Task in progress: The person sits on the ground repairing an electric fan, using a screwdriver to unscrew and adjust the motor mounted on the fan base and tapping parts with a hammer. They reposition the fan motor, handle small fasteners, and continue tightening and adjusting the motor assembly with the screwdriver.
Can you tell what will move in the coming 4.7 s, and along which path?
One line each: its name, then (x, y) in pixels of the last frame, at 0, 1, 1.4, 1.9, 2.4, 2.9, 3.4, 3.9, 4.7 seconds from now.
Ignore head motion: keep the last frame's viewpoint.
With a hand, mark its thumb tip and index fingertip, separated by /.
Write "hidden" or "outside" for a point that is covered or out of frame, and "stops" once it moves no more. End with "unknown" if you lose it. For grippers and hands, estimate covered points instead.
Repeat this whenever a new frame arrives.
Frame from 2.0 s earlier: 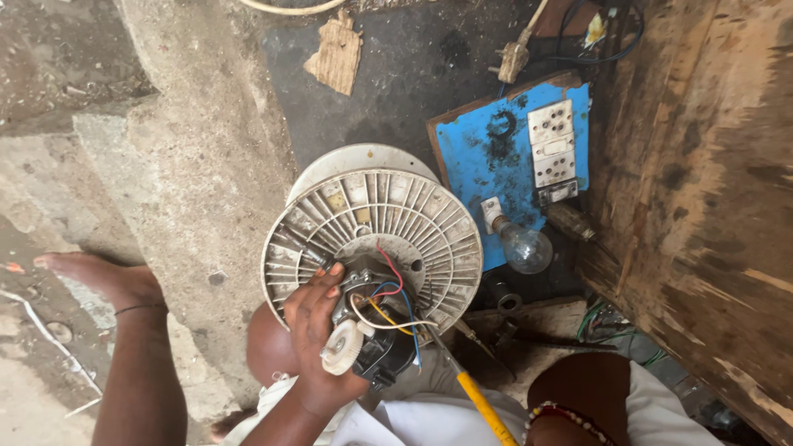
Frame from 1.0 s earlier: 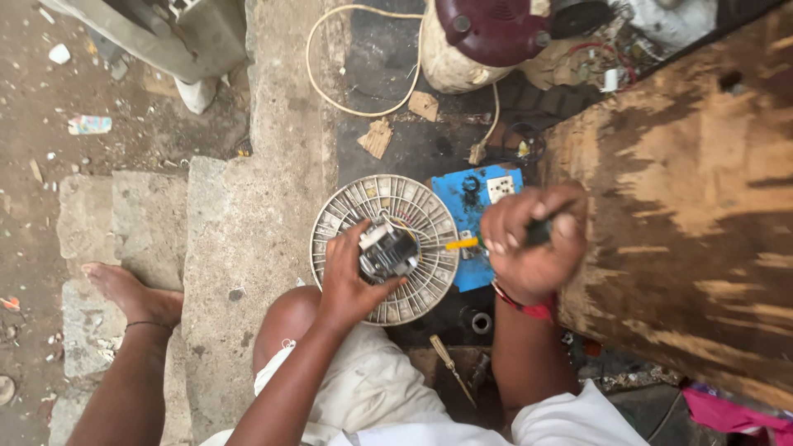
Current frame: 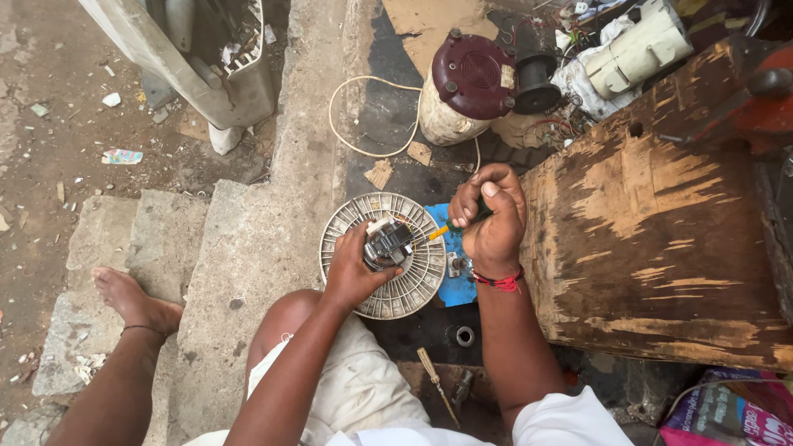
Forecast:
yellow and green screwdriver: (442, 230) (445, 229) (446, 230) (446, 231) (437, 231) (437, 231) (433, 232) (437, 234) (504, 329)
left hand: (399, 274)/(367, 219) (399, 273)/(366, 219) (399, 272)/(366, 218) (399, 272)/(366, 218) (400, 271)/(367, 218) (402, 271)/(367, 218) (403, 271)/(373, 218) (402, 272)/(366, 214) (202, 397)/(186, 378)
right hand: (489, 186)/(481, 182) (501, 188)/(491, 185) (496, 191)/(490, 187) (494, 193)/(487, 189) (476, 191)/(463, 189) (478, 192)/(461, 194) (481, 197)/(464, 197) (483, 193)/(469, 194) (560, 285)/(551, 288)

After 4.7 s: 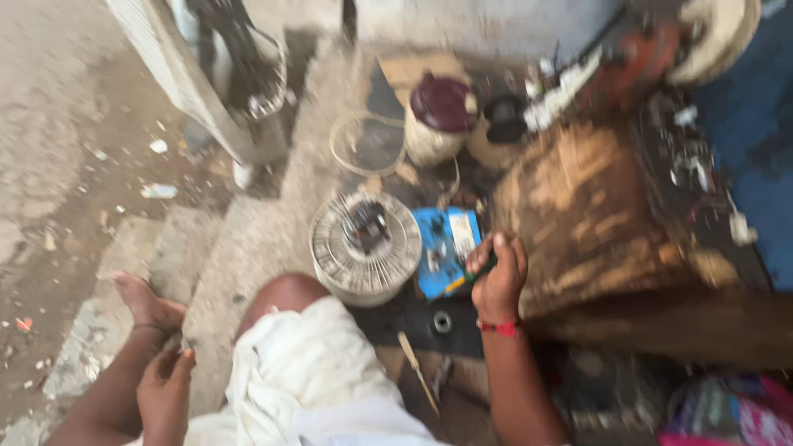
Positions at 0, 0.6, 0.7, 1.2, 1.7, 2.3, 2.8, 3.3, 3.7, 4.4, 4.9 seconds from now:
yellow and green screwdriver: (458, 282) (503, 316) (501, 312) (492, 298) (519, 333) (492, 356) (440, 355) (427, 352) (422, 345) stops
long cream-handled screwdriver: (416, 368) (416, 368) (416, 368) (416, 368) (416, 368) (416, 368) (416, 368) (416, 368) (418, 372) (423, 356) (499, 236)
left hand: (194, 338)/(183, 328) (193, 383)/(188, 375) (191, 384)/(186, 377) (189, 389)/(188, 387) (195, 389)/(194, 387) (199, 390)/(196, 389) (203, 392)/(201, 389) (203, 391)/(199, 389) (197, 388)/(194, 386) (191, 386)/(189, 383) (209, 318)/(201, 306)
right hand: (501, 237)/(494, 242) (573, 288)/(564, 285) (570, 281)/(560, 278) (556, 263)/(543, 261) (570, 298)/(564, 297) (547, 327)/(535, 333) (474, 320)/(471, 320) (450, 328)/(448, 330) (409, 368)/(418, 356) (410, 349)/(413, 336) (501, 222)/(502, 213)

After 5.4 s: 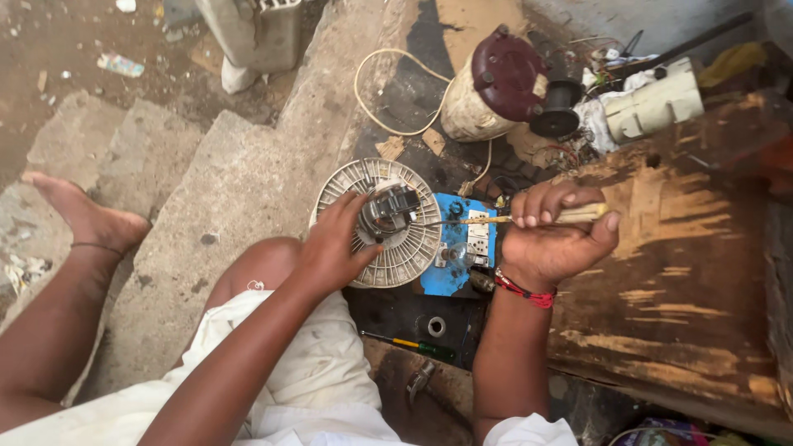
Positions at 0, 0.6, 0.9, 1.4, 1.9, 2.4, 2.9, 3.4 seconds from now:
long cream-handled screwdriver: (520, 218) (505, 205) (502, 206) (501, 205) (502, 205) (497, 203) (493, 199) (486, 203)
left hand: (377, 249)/(361, 194) (390, 241)/(373, 181) (390, 240)/(373, 181) (390, 240)/(374, 182) (390, 240)/(374, 181) (391, 239)/(375, 181) stops
right hand: (626, 215)/(569, 208) (601, 195)/(547, 196) (595, 197)/(541, 199) (594, 194)/(539, 199) (595, 193)/(540, 197) (587, 189)/(533, 198) (572, 182)/(537, 190) (579, 184)/(537, 210)

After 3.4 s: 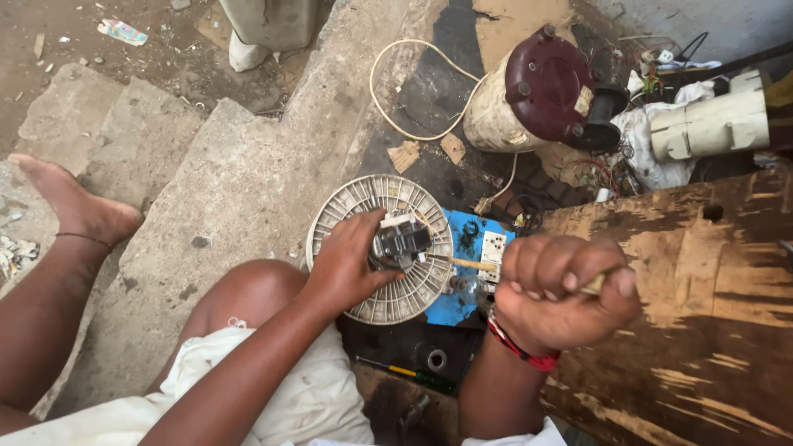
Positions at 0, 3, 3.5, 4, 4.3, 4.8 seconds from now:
long cream-handled screwdriver: (508, 269) hidden hidden (468, 289) (501, 285) (508, 278)
fan motor with round white grille: (390, 245) (400, 232) (396, 234) (400, 233) (400, 238) (397, 241)
left hand: (399, 279)/(381, 210) (381, 281)/(373, 215) (373, 283)/(375, 218) (381, 287)/(376, 216) (382, 285)/(377, 215) (387, 281)/(377, 213)

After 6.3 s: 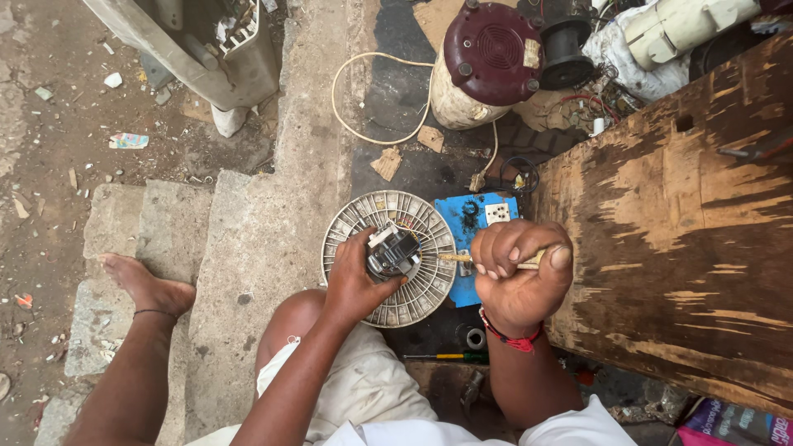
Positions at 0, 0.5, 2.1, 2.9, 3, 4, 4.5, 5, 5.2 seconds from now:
long cream-handled screwdriver: (477, 258) (466, 254) (457, 364) (450, 384) (452, 385) (470, 376) (468, 360) (458, 304) (450, 256)
left hand: (402, 281)/(373, 228) (403, 280)/(372, 227) (387, 293)/(371, 238) (382, 297)/(370, 241) (381, 296)/(370, 240) (391, 295)/(374, 237) (384, 298)/(376, 237) (391, 289)/(376, 228) (403, 287)/(379, 223)
right hand: (567, 252)/(520, 259) (533, 245)/(507, 244) (544, 336)/(548, 346) (559, 379)/(569, 395) (558, 379)/(569, 396) (558, 360)/(575, 379) (548, 346)/(564, 352) unknown

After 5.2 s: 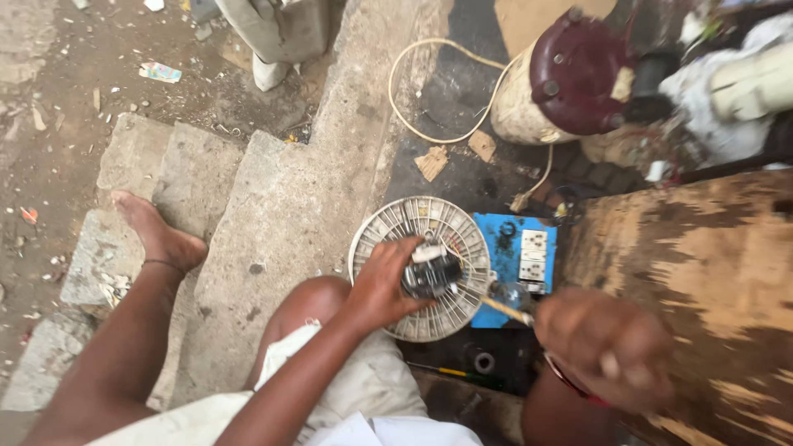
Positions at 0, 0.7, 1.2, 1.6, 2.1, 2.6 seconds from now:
long cream-handled screwdriver: (517, 315) (500, 385) (467, 405) (452, 408) (449, 397) (441, 387)
left hand: (431, 306)/(421, 236) (187, 388)/(150, 369) (204, 435)/(189, 413) (200, 429)/(187, 408) (196, 422)/(184, 403) (198, 417)/(180, 397)
right hand: (626, 372)/(615, 368) (568, 355)/(566, 349) (541, 394)/(539, 394) (501, 389)/(502, 389) (485, 390)/(504, 375) (479, 375)/(496, 359)

